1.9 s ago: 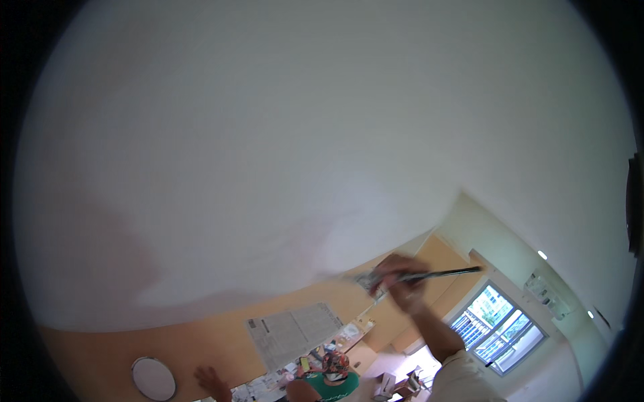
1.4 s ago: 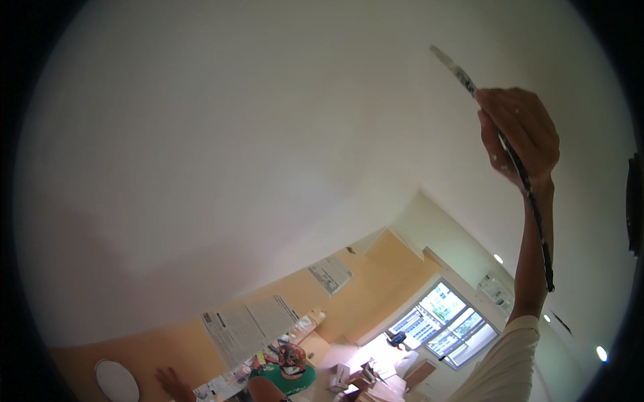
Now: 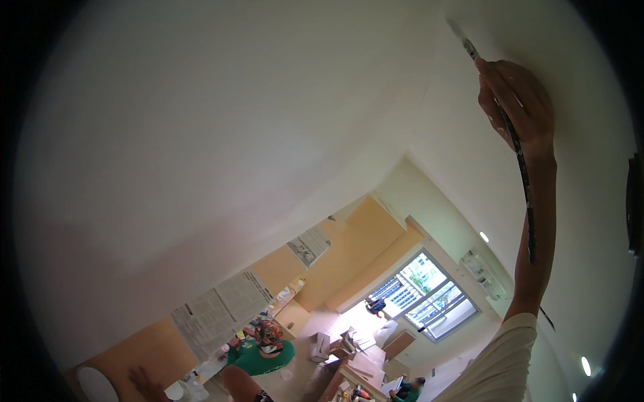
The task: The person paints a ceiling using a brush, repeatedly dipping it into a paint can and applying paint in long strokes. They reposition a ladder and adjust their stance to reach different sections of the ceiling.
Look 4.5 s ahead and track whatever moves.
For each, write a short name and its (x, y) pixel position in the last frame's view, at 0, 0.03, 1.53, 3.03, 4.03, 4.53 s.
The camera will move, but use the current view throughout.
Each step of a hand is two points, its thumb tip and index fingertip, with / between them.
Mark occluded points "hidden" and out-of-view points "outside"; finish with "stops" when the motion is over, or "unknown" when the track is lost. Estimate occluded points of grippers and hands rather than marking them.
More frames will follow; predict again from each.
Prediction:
long black-handled paintbrush: (511, 131) (512, 132) (506, 123) (504, 109) (501, 112) (498, 119)
right hand: (488, 85)/(479, 58) (488, 86)/(479, 58) (484, 73)/(474, 51) (484, 61)/(469, 34) (481, 72)/(466, 41) (475, 85)/(463, 53)

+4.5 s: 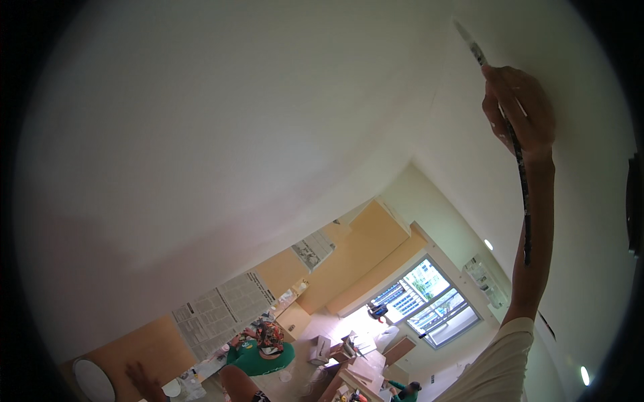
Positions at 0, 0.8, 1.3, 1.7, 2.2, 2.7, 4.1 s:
long black-handled paintbrush: (514, 139) (514, 132) (508, 133) (506, 137) (503, 145) (503, 139) (500, 138)
right hand: (492, 101)/(483, 69) (496, 87)/(492, 57) (495, 86)/(481, 62) (491, 92)/(478, 69) (486, 104)/(476, 79) (492, 96)/(479, 70) (485, 89)/(474, 69)

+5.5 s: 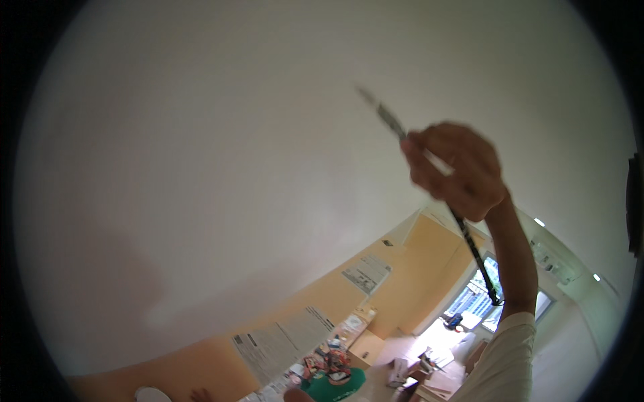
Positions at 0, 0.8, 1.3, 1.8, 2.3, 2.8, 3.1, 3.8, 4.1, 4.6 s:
long black-handled paintbrush: (443, 186) (439, 106) (424, 105) (433, 108) (408, 84) (436, 98) (435, 103) (434, 115) (434, 126) (426, 106)
right hand: (406, 159)/(404, 146) (392, 71)/(354, 57) (387, 77)/(342, 61) (396, 82)/(352, 54) (373, 51)/(311, 33) (391, 62)/(335, 41) (405, 63)/(348, 44) (408, 79)/(363, 65) (410, 88)/(370, 72) (400, 72)/(356, 56)

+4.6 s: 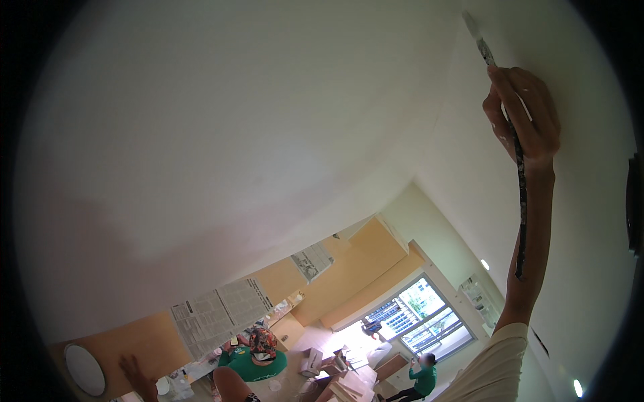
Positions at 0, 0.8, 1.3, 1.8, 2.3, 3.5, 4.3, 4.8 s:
long black-handled paintbrush: (516, 141) (516, 144) (514, 141) (514, 145) (514, 148) outside outside outside
left hand: (154, 381)/(129, 356) (154, 382)/(128, 355) (153, 381)/(129, 356) (153, 381)/(128, 356) (153, 382)/(128, 356) (134, 401)/(127, 394) outside outside
right hand: (498, 98)/(494, 66) (499, 105)/(496, 74) (500, 98)/(493, 66) (504, 101)/(493, 71) (504, 105)/(491, 78) outside/(222, 400) outside outside

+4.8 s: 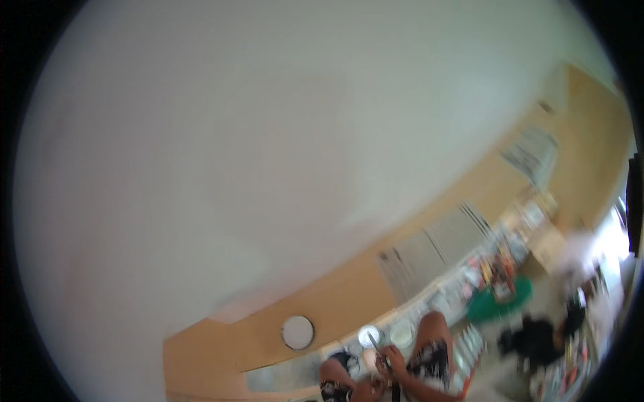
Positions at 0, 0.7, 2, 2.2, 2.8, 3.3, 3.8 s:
long black-handled paintbrush: (387, 364) (384, 371) (397, 350) (389, 352) (394, 356) (348, 346) (335, 345)
left hand: (387, 385)/(381, 383) (379, 384)/(378, 379) (385, 380)/(378, 381) (386, 381)/(379, 382) (396, 383)/(393, 381) stops
right hand: (382, 353)/(379, 354) (375, 358)/(375, 352) (380, 349)/(382, 348) (380, 351)/(381, 350) (377, 350)/(380, 346) (337, 345)/(336, 344) (324, 344)/(324, 340)

